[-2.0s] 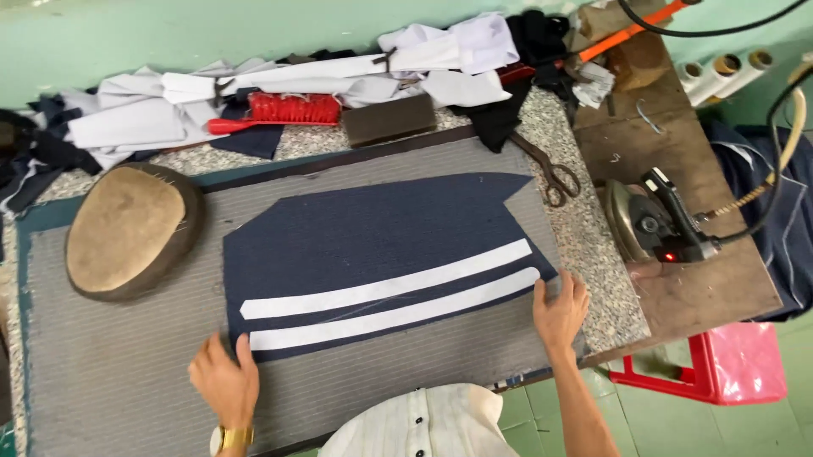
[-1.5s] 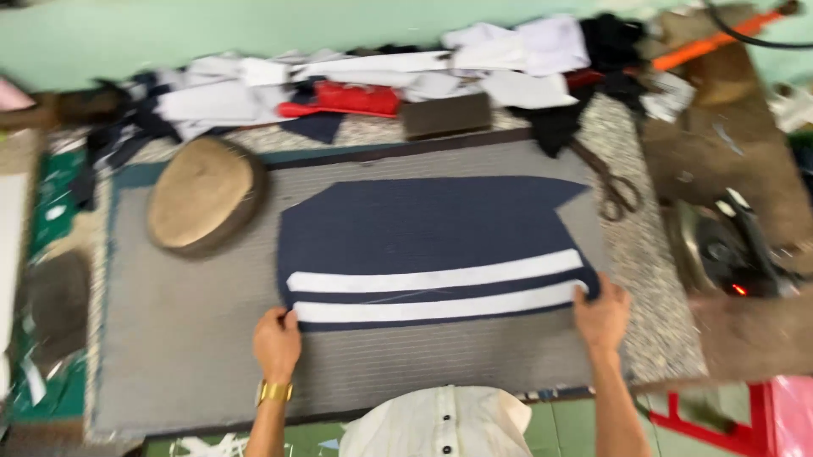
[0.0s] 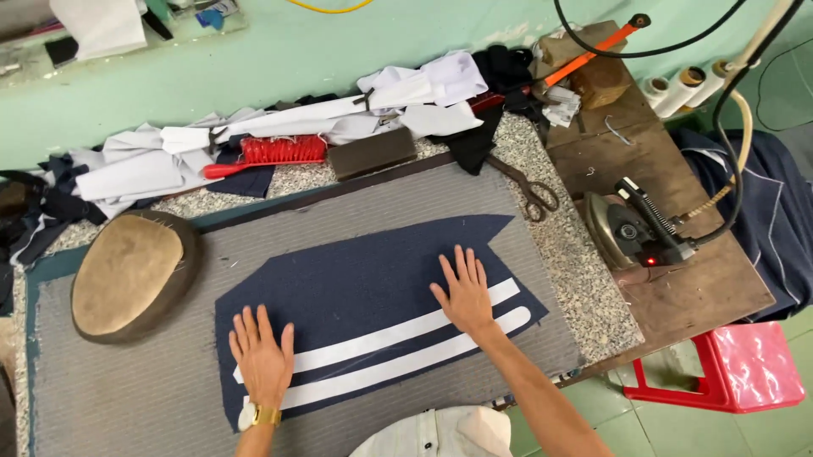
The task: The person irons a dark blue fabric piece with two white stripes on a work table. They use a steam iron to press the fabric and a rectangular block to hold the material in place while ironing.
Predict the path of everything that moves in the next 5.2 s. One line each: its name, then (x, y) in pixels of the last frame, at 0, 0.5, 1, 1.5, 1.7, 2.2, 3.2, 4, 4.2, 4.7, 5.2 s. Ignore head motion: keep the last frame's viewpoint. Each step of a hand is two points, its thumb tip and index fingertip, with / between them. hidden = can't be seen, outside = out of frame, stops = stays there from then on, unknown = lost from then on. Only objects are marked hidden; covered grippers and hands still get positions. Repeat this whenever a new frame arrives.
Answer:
steam iron: (633, 231) (633, 231) (633, 231) (633, 231) (631, 225) (628, 223) (321, 376) (406, 320) (492, 292) (472, 304) (298, 364)
left hand: (289, 329)/(259, 308) (310, 301)/(285, 281) (310, 299)/(285, 280) (312, 298)/(287, 280) (324, 295)/(299, 277) (330, 365)/(297, 354) (200, 418)/(185, 405) (272, 375)/(253, 352) (273, 374)/(254, 351) (263, 367)/(248, 347) (198, 403)/(179, 389)
right hand: (431, 286)/(441, 255) (497, 226)/(507, 201) (485, 200)/(495, 180) (543, 218)/(554, 192) (619, 216)/(634, 181) (615, 204)/(633, 214) (244, 397)/(265, 366) (360, 293)/(386, 289) (462, 252)/(497, 246) (434, 298)/(448, 287) (218, 390)/(246, 363)

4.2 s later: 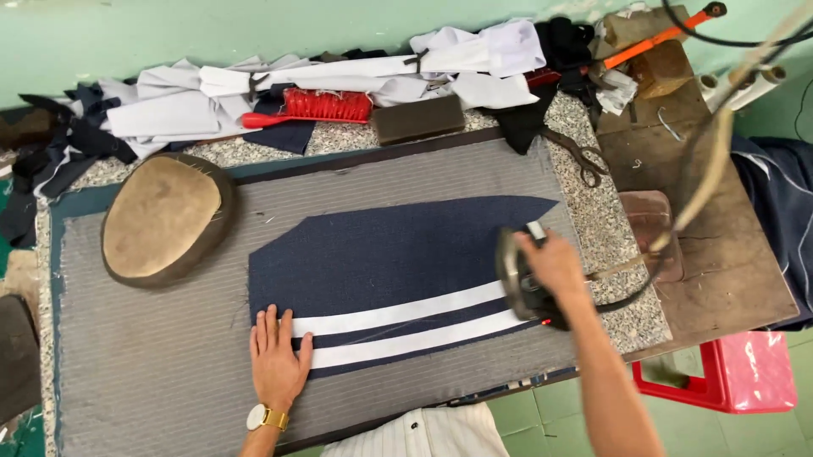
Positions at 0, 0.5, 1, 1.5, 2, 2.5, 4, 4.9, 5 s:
steam iron: (531, 277) (512, 288) (331, 330) (330, 282) (539, 276) (515, 304) (547, 297) (277, 346) (272, 348)
left hand: (308, 336)/(289, 311) (297, 328)/(282, 306) (229, 356)/(211, 341) (298, 346)/(278, 322) (299, 346)/(279, 322) (299, 347)/(279, 322) (310, 333)/(289, 306) (176, 383)/(160, 375) (179, 380)/(159, 371)
right hand: (514, 233)/(545, 231) (484, 277)/(495, 267) (266, 347)/(289, 323) (271, 264)/(305, 263) (518, 238)/(533, 243) (477, 298)/(486, 292) (522, 275)/(538, 260) (203, 350)/(235, 332) (198, 352)/(232, 333)

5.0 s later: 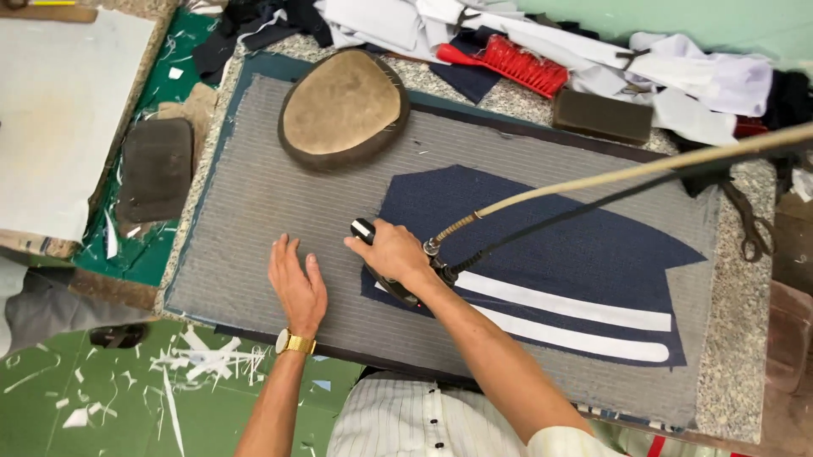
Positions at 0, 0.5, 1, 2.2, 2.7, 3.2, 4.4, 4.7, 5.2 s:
steam iron: (400, 267) (538, 326) (704, 343) (480, 293) (561, 323) (718, 337) (593, 284) (702, 283) (621, 277)
left hand: (310, 256)/(298, 240) (424, 271)/(415, 240) (428, 272)/(418, 237) (382, 257)/(370, 236) (424, 266)/(412, 245) (425, 266)/(412, 244) (407, 260)/(395, 240) stops
right hand: (350, 239)/(372, 237) (506, 288)/(520, 289) (718, 296)/(721, 313) (430, 274)/(445, 265) (526, 286)/(539, 296) (726, 290)/(729, 315) (574, 241)/(585, 257) (707, 236)/(710, 256) (597, 249)/(605, 246)

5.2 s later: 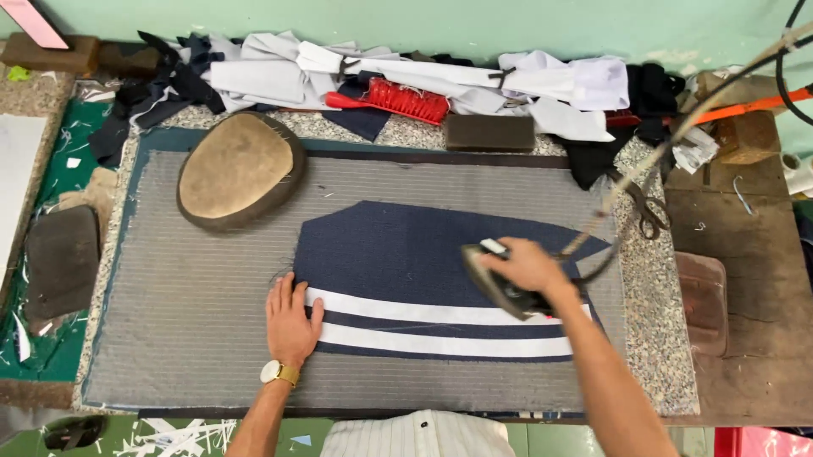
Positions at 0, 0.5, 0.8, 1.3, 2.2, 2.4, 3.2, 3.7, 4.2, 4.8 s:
steam iron: (508, 282) (355, 269) (391, 270) (577, 310) (410, 332) (351, 319) (446, 312) (604, 323) (549, 334) (395, 323)
left hand: (320, 299)/(305, 283) (276, 302)/(264, 285) (277, 304)/(264, 285) (278, 303)/(264, 286) (265, 308)/(263, 288) (267, 307)/(262, 290) (322, 320)/(312, 301) stops
right hand: (479, 261)/(493, 255) (299, 250)/(331, 250) (342, 241)/(367, 251) (571, 261)/(586, 285) (356, 312)/(378, 308) (296, 301)/(324, 296) (411, 276)/(432, 291) (600, 275)/(612, 308) (528, 297)/(536, 316) (336, 311)/(367, 314)

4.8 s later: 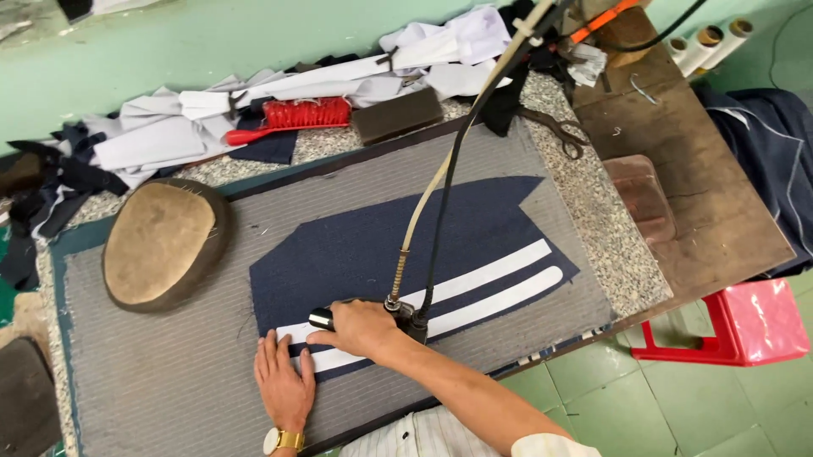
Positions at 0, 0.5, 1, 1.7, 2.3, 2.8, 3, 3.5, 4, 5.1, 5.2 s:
steam iron: (368, 328) (515, 265) (555, 258) (357, 302) (343, 258) (523, 211) (543, 211) (428, 278) (303, 334) (547, 261) (563, 255)
left hand: (305, 353)/(287, 336) (306, 353)/(290, 339) (305, 352)/(289, 337) (303, 351)/(286, 335) (306, 351)/(289, 335) (306, 352)/(288, 336) (306, 349)/(288, 335) (305, 349)/(289, 335) (220, 386)/(204, 377) (325, 316)/(302, 297) (342, 281)/(317, 262)
right hand: (304, 339)/(340, 329) (489, 228)/(515, 234) (531, 221)/(543, 231) (296, 303)/(327, 297) (290, 242)/(320, 249) (504, 167)/(520, 194) (527, 167)/(552, 195) (381, 273)/(403, 274) (234, 354)/(271, 334) (521, 220)/(540, 239) (537, 219)/(563, 238)

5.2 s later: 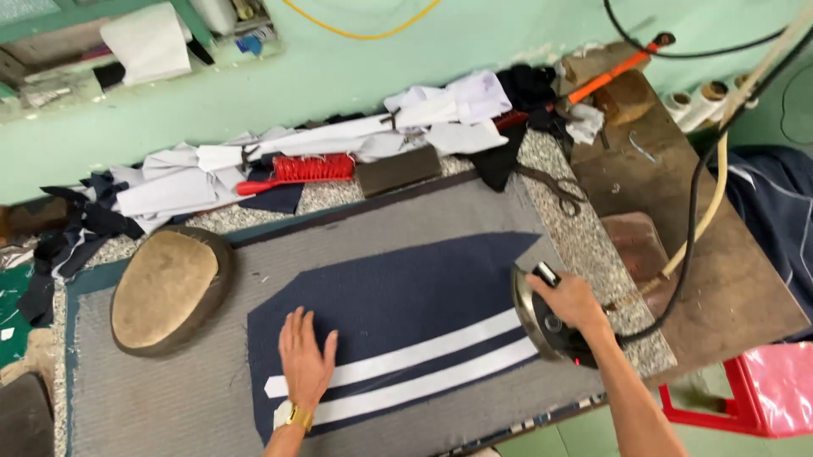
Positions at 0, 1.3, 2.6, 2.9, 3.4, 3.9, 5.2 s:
steam iron: (554, 317) (549, 316) (541, 333) (559, 318) (531, 346) (368, 407) (539, 286)
dark rectangular block: (398, 171) (387, 349) (280, 374) (280, 372) (281, 369) (270, 373) (220, 370)
left hand: (333, 333)/(311, 312) (387, 386)/(370, 348) (296, 402)/(260, 383) (297, 402)/(260, 380) (303, 403)/(264, 378) (288, 403)/(261, 373) (303, 408)/(283, 384)
right hand: (528, 278)/(555, 299) (519, 279)/(545, 298) (511, 305)/(534, 312) (534, 279)/(559, 284) (497, 324)/(515, 320) (304, 409)/(338, 378) (518, 243)/(547, 267)

